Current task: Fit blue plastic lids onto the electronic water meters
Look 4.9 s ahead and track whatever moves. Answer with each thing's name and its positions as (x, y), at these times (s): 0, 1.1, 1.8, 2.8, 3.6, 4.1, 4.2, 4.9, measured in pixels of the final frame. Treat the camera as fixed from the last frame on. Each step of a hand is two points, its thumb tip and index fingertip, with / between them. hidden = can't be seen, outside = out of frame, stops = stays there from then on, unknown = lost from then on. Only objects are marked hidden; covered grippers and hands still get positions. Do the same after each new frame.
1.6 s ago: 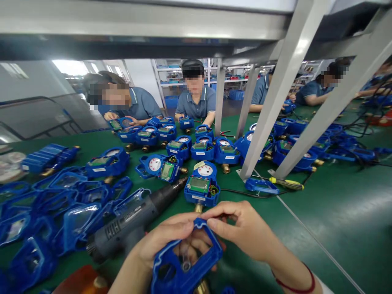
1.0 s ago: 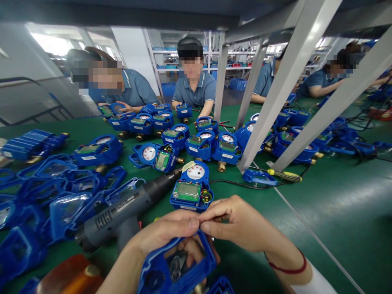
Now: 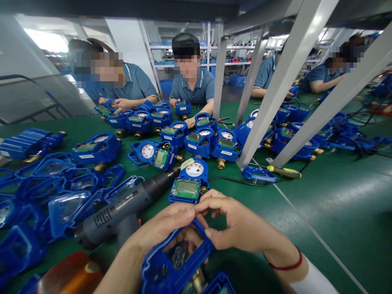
blue plastic lid with clear window: (178, 256) (210, 237) (216, 227) (216, 217) (221, 207) (220, 204) (219, 204) (219, 200)
left hand: (195, 211)/(207, 222) (198, 221)/(198, 215) (201, 204)/(202, 192) (204, 218)/(202, 181) (206, 216)/(204, 182) (206, 213)/(204, 185) (205, 215)/(202, 185) (204, 206)/(203, 185)
right hand: (206, 237)/(190, 217) (210, 211)/(206, 205) (214, 197)/(214, 190) (217, 188)/(220, 183) (226, 179)/(229, 176) (227, 178)/(230, 175) (226, 179)/(230, 176) (231, 177)/(235, 177)

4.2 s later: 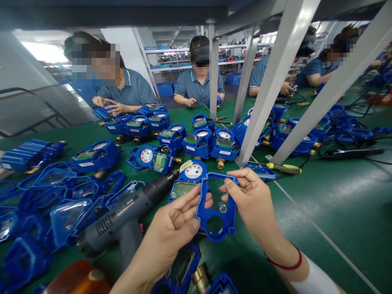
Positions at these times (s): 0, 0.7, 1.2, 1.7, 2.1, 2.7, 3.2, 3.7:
blue plastic lid with clear window: (217, 205) (217, 201) (217, 199) (214, 201) (210, 211) (227, 272) outside outside
blue electronic water meter: (219, 287) (219, 287) (219, 287) (219, 287) (219, 287) (219, 287) (219, 287) outside
left hand: (203, 217)/(200, 186) (202, 207)/(201, 187) (206, 209)/(199, 186) (198, 210)/(199, 185) (194, 214)/(196, 199) outside/(193, 234) unknown
right hand: (223, 179)/(227, 175) (228, 177)/(232, 176) (230, 176)/(235, 176) (228, 178)/(233, 178) (220, 184)/(226, 183) (252, 227)/(262, 219) outside/(244, 253) outside/(236, 284)

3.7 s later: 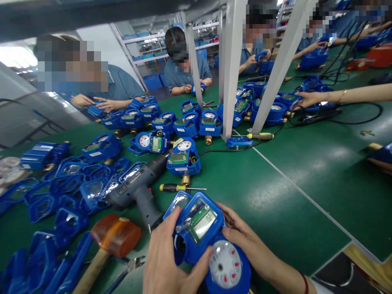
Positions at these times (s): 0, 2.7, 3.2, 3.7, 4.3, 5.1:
blue plastic lid with clear window: (197, 226) (186, 239) (187, 237) (191, 252) (198, 247) (198, 244)
blue electronic water meter: (213, 247) (170, 284) (167, 274) (183, 281) (196, 278) (209, 263)
right hand: (224, 228)/(216, 204) (174, 275)/(193, 208) (182, 256)/(192, 214) (196, 264)/(193, 211) (188, 283)/(201, 206) (219, 265)/(201, 201)

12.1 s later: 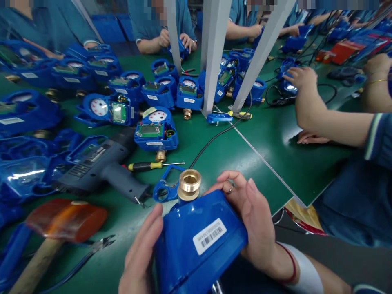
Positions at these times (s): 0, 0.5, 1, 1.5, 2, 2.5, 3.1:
blue plastic lid with clear window: (199, 282) outside (154, 276) outside outside (166, 282) hidden
blue electronic water meter: (199, 241) (195, 261) (156, 243) (131, 260) (169, 260) (174, 247) (180, 232)
right hand: (247, 176)/(221, 181) (254, 205)/(228, 204) (174, 264)/(192, 186) outside/(145, 221) outside/(158, 240) outside/(166, 233) (171, 245)/(165, 232)

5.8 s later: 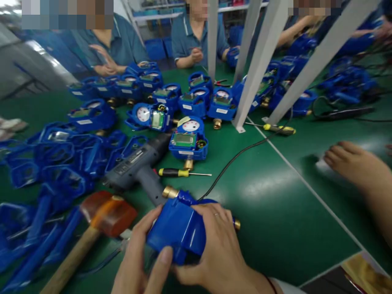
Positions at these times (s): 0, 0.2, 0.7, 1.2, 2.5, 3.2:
blue plastic lid with clear window: (165, 249) (161, 251) (166, 253) hidden (194, 219) (225, 245)
blue electronic water meter: (184, 229) (181, 230) (184, 232) (192, 222) (210, 250) (236, 287)
left hand: (161, 244)/(157, 213) (167, 257)/(154, 217) (183, 270)/(172, 211) (203, 245)/(193, 205) (162, 240)/(172, 204) (227, 266)/(195, 207)
right hand: (171, 261)/(191, 210) (173, 264)/(187, 211) (168, 262)/(186, 211) (170, 255)/(186, 213) (222, 211)/(212, 214) (252, 229)/(237, 238)

